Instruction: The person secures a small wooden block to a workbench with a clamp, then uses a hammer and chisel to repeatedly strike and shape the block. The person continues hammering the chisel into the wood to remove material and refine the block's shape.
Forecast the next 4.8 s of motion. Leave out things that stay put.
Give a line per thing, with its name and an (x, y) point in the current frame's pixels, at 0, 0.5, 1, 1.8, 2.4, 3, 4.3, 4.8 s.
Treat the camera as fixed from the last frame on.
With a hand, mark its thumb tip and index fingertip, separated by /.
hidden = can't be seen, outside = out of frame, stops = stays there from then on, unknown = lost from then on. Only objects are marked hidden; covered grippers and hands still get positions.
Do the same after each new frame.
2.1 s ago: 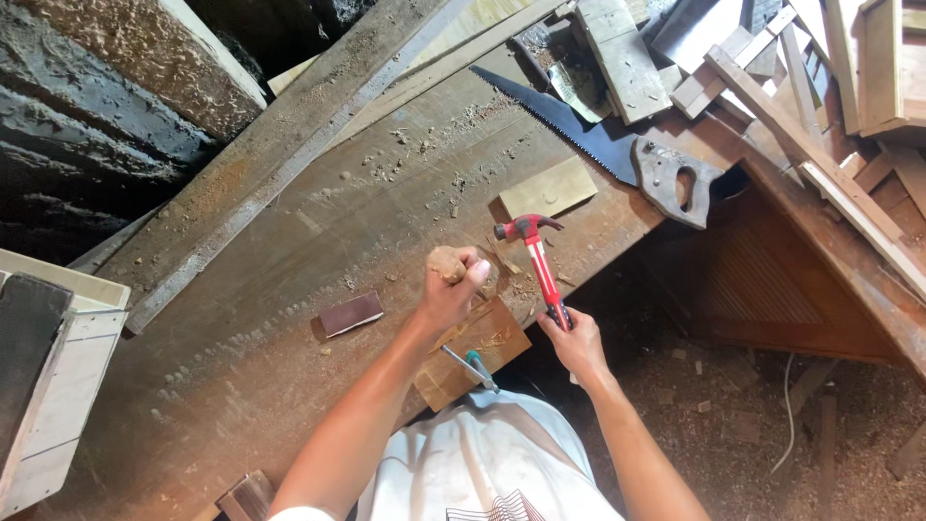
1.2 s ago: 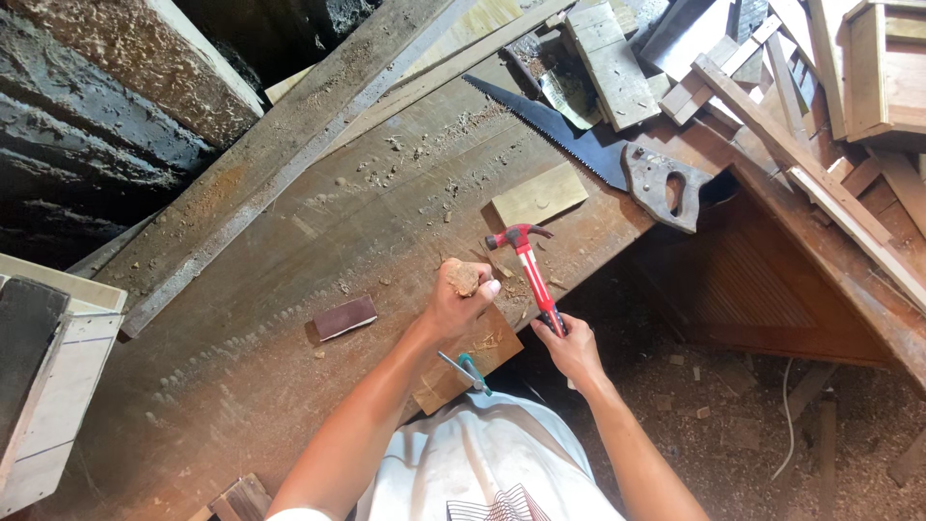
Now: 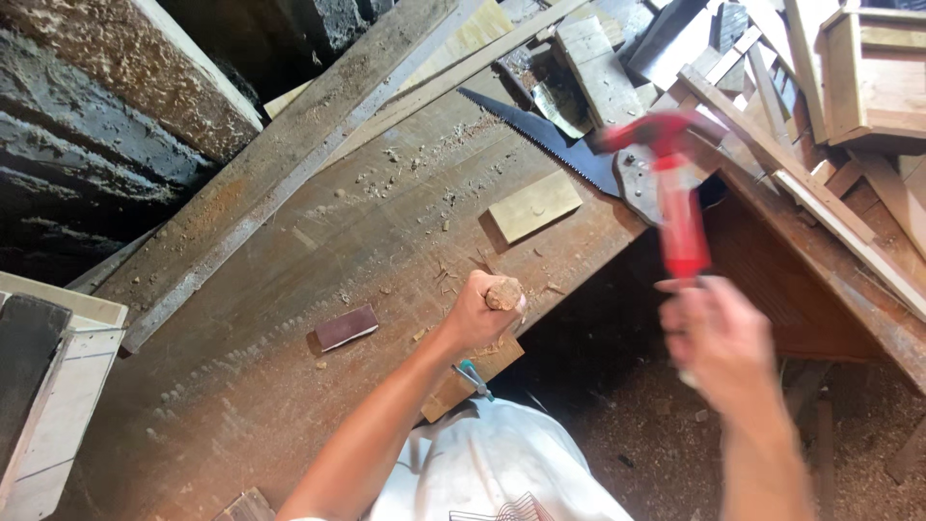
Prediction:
red claw hammer: (676, 203) (673, 316) (587, 301) (613, 301) (666, 296) (650, 253) (581, 285) (632, 251)
wooden-handled chisel: (495, 304) (494, 298) (493, 292) (501, 287) (498, 282) (499, 279) (489, 279) (482, 277)
left hand: (524, 302)/(503, 310) (526, 292)/(505, 306) (524, 287)/(497, 302) (532, 279)/(510, 294) (529, 278)/(508, 290) (530, 278)/(506, 291) (520, 279)/(503, 288) (515, 273)/(500, 284)
right hand: (687, 295)/(669, 292) (705, 389)/(715, 369) (641, 364)/(661, 357) (666, 356)/(697, 357) (652, 356)/(671, 348) (671, 333)/(682, 332) (644, 342)/(672, 335) (659, 323)/(668, 318)

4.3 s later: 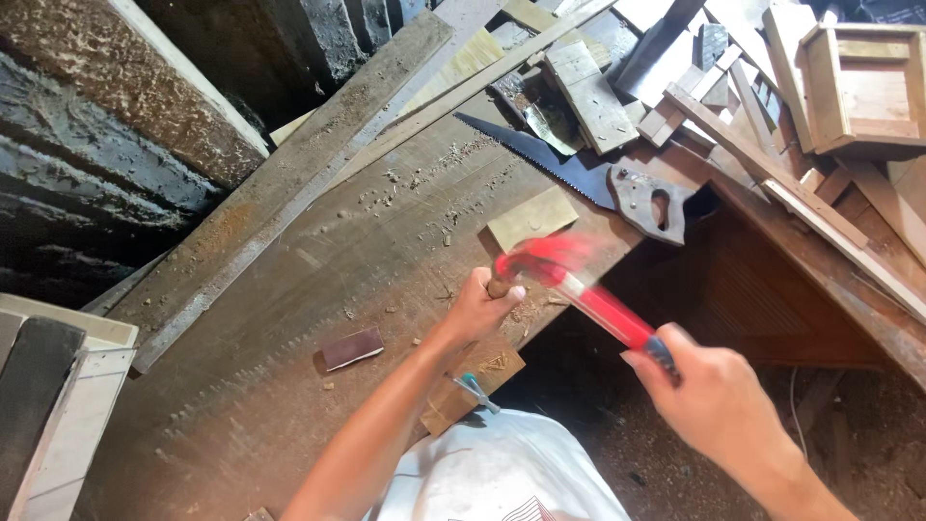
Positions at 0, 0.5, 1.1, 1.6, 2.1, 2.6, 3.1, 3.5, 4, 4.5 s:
red claw hammer: (582, 294) (629, 260) (619, 257) (635, 249) (624, 255) (646, 266) (636, 291) (621, 305) (641, 299) (677, 288)
wooden-handled chisel: (493, 292) (487, 291) (497, 288) (474, 254) (484, 271) (511, 300) (513, 300) (510, 299) stops
left hand: (523, 291)/(507, 302) (519, 286)/(504, 297) (530, 283)/(513, 296) (493, 229)/(486, 242) (511, 258)/(498, 276) (541, 300)/(527, 309) (540, 299)/(526, 306) (539, 299)/(519, 307) (538, 293)/(520, 303) (533, 288)/(516, 301)
right hand: (645, 346)/(671, 339) (658, 327)/(667, 323) (647, 324)/(655, 333) (654, 322)/(658, 334) (646, 321)/(654, 337) (672, 336)/(682, 338) (668, 354)/(681, 351) (659, 366)/(677, 362) (646, 355)/(664, 359) (664, 349)/(671, 352)

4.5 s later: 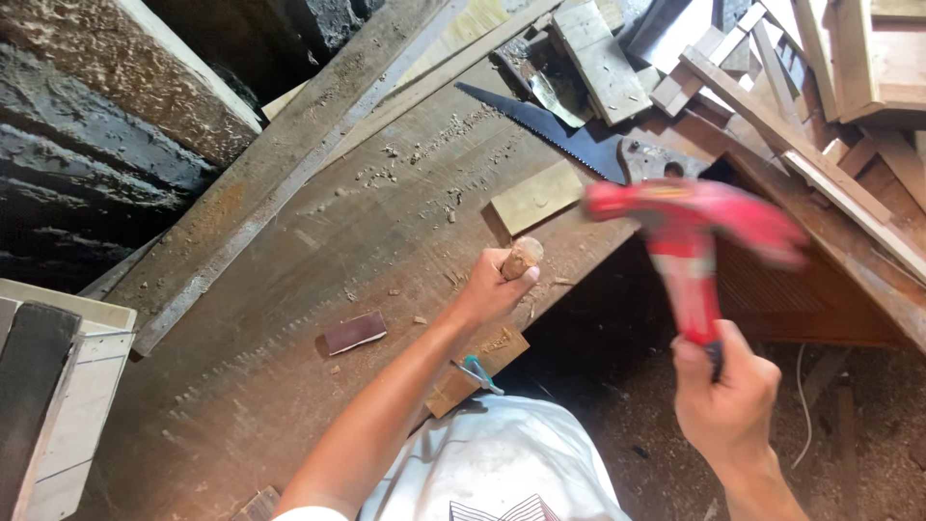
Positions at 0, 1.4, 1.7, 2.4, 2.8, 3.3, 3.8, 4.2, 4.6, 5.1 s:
red claw hammer: (689, 272) (676, 281) (675, 287) (652, 250) (625, 189) (538, 199) (554, 140) (540, 114) (541, 96) (532, 81)
wooden-handled chisel: (506, 276) (504, 278) (496, 279) (465, 260) (469, 258) (476, 251) (472, 248) (479, 236) stops
left hand: (536, 270)/(518, 283) (535, 271)/(517, 285) (529, 275)/(511, 291) (490, 252)/(471, 264) (493, 249)/(472, 266) (500, 245)/(482, 260) (496, 239)/(481, 250) (504, 220)/(488, 248) (512, 217)/(501, 247) (511, 222)/(495, 250)
right hand: (672, 336)/(679, 338) (691, 349)/(711, 341) (686, 352)/(703, 341) (669, 342)/(674, 342) (637, 281)/(642, 272) (600, 253)/(648, 257) (627, 204)/(655, 206) (620, 150)/(635, 150) (617, 116)/(631, 117) (612, 98)/(622, 107)

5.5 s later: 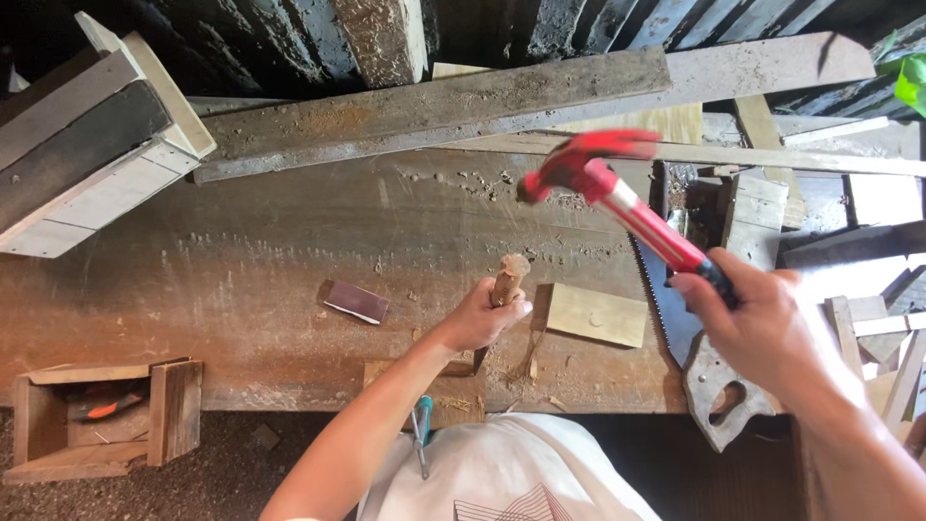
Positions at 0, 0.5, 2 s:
red claw hammer: (628, 207) (591, 235) (584, 247)
right hand: (668, 290)/(683, 290) (653, 286)/(660, 292) (663, 302)/(670, 293)

